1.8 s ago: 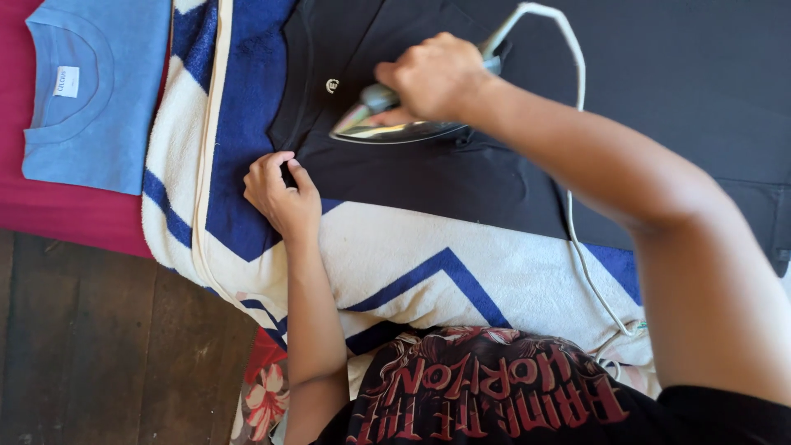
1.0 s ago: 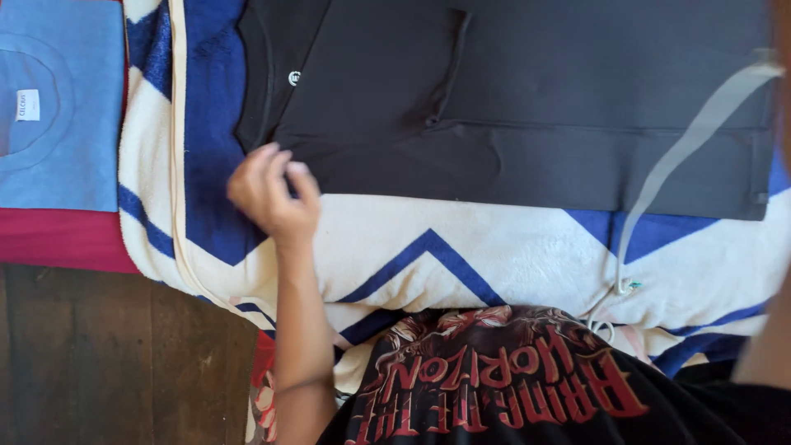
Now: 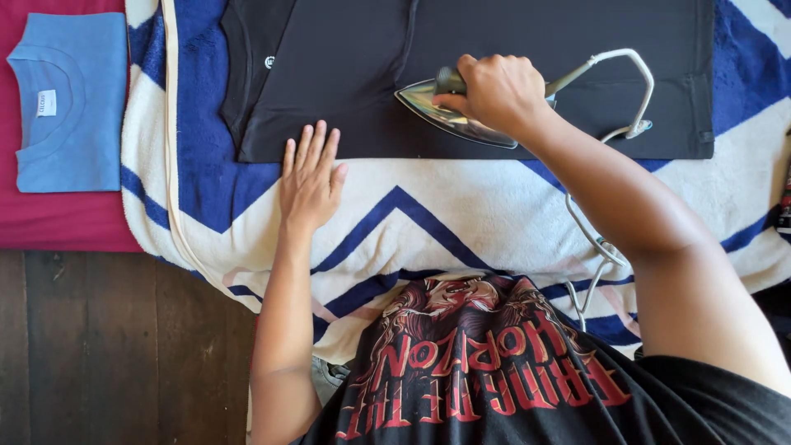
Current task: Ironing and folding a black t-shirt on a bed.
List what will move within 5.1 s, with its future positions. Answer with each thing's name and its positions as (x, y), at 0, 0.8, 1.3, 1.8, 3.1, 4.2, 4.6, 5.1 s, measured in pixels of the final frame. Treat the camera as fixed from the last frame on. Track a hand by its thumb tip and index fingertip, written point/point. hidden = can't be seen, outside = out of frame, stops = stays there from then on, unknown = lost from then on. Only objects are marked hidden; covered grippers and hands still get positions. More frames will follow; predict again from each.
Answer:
clothes iron: (463, 108) (331, 145) (340, 150) (336, 140) (658, 109) outside outside outside
black t-shirt: (476, 49) (489, 61) (487, 66) (476, 69) (490, 64) (489, 40) (485, 47) (502, 62)
left hand: (344, 166)/(335, 131) (259, 173)/(225, 145) (248, 154)/(242, 159) (249, 153)/(246, 159) (241, 161)/(238, 167) (426, 49)/(399, 9) (380, 24)/outside (318, 2)/outside
right hand: (437, 105)/(475, 77) (283, 154)/(309, 126) (292, 163)/(318, 134) (291, 133)/(323, 120) (639, 104)/(692, 95) outside outside outside

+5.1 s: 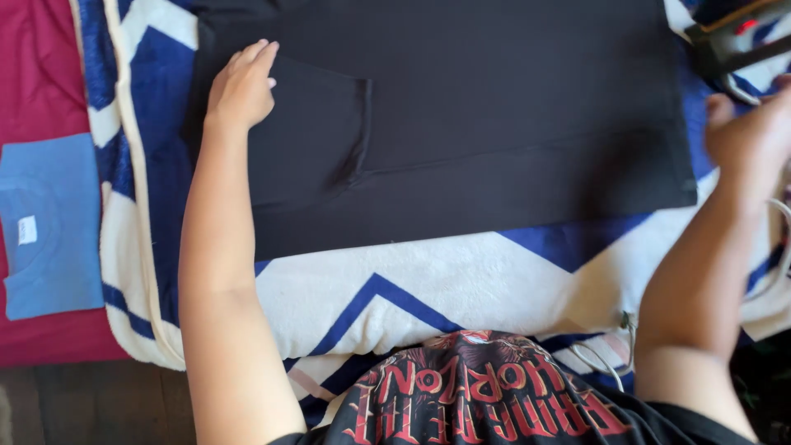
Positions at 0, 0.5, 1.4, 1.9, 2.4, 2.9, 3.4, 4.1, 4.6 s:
black t-shirt: (445, 111) (467, 97) (435, 136) (432, 140) (444, 130) (452, 125) (443, 130) stops
left hand: (270, 82)/(274, 47) (276, 70)/(265, 54) (252, 248)/(256, 248) (243, 213)/(245, 210) (252, 148)/(242, 141) (248, 151)/(236, 143) (243, 152)/(238, 147) (245, 159)/(251, 155) (243, 159)/(246, 154)
right hand: (705, 100)/(747, 79) (359, 106)/(378, 65) (371, 224)/(359, 218) (377, 206)/(355, 191) (379, 176)/(375, 172) (385, 164)/(373, 159) (394, 183)/(393, 154) (386, 179)/(391, 172) (385, 175)/(381, 165)

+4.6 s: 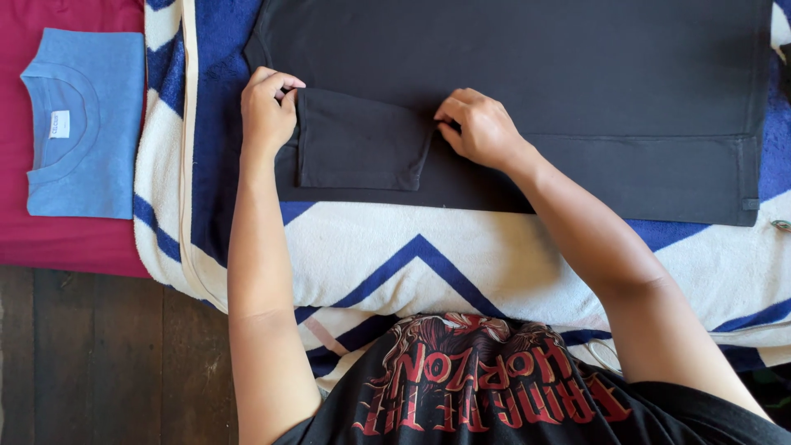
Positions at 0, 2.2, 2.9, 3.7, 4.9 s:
clothes iron: hidden (605, 45) (377, 120) (374, 115) (347, 124)
black t-shirt: (513, 87) (491, 87) (505, 86) (498, 93) (495, 92)
left hand: (295, 89)/(300, 84) (292, 83)/(293, 77) (306, 76)/(307, 71) (312, 163)/(302, 148) (312, 164)/(299, 150)
right hand: (442, 127)/(440, 116) (588, 33)/(616, 21) (357, 99)/(388, 90) (346, 91)/(377, 72) (327, 118)/(351, 91)

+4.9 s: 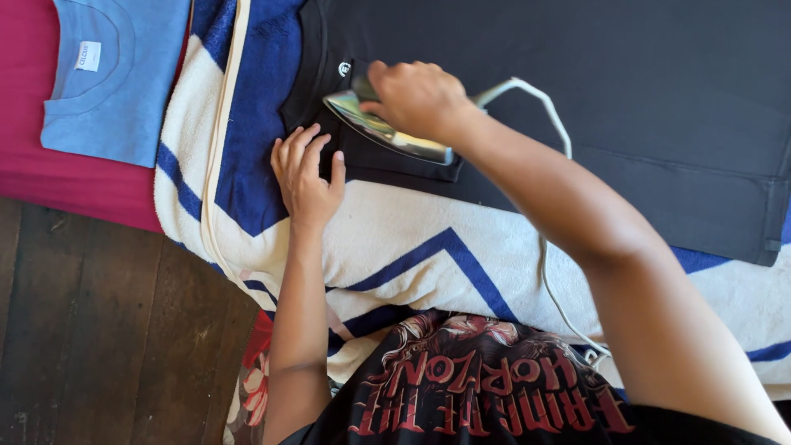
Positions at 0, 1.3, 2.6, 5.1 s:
clothes iron: (393, 121) (411, 138) (409, 92) outside
black t-shirt: (544, 105) (535, 104) (560, 97) (612, 61)
left hand: (341, 153)/(330, 137) (328, 155)/(317, 131) (308, 161)/(309, 132) outside
right hand: (365, 109)/(393, 83) (388, 131)/(416, 103) (381, 79)/(411, 54) outside

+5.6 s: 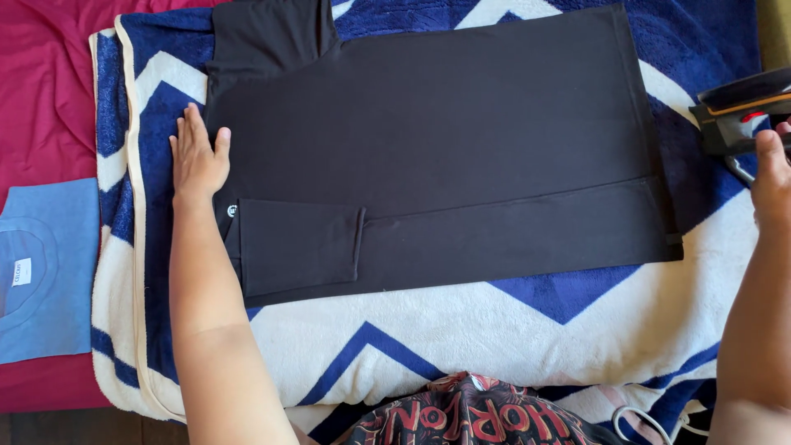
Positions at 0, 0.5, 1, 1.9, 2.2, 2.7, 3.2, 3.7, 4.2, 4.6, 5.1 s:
black t-shirt: (439, 155) (439, 155) (426, 199) (431, 185) (427, 215) (437, 234) (438, 242) (438, 243) (447, 228) (433, 240) (433, 237)
left hand: (226, 131)/(188, 105) (212, 123)/(167, 103) (195, 3)/(186, 7) outside (160, 202)/(160, 186) (211, 225)/(199, 219) (195, 197)/(190, 203) (205, 207)/(181, 194) (198, 184)/(194, 161) (340, 224)/(310, 217) (302, 248)/(323, 222)
right hand: (770, 135)/(779, 123) (790, 163)/(781, 161) (565, 59)/(564, 34) (618, 45)/(627, 42) (632, 129)/(644, 132) (621, 176)/(630, 183) (644, 176)/(647, 177) (629, 189)/(635, 189) (631, 191)/(641, 190) (650, 184)/(655, 186) (671, 172)/(664, 176)

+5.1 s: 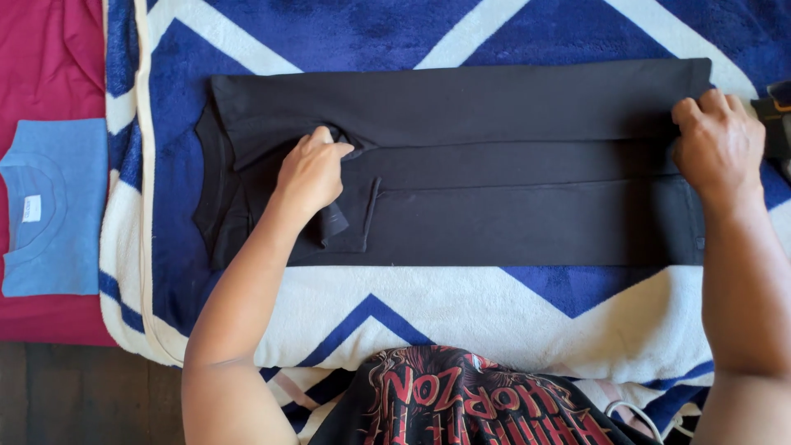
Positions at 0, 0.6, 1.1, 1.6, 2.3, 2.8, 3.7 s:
left hand: (327, 168)/(349, 146) (241, 117)/(233, 135) (241, 133)/(231, 141) (253, 110)/(231, 83) (369, 110)/(364, 79) (374, 72)/(372, 73) (453, 150)/(461, 90)
right hand: (695, 131)/(688, 134) (702, 152)/(696, 146) (700, 148)/(697, 143) (704, 148)/(700, 145) (702, 147)/(703, 143) (702, 145)/(700, 143) (616, 96)/(647, 55)

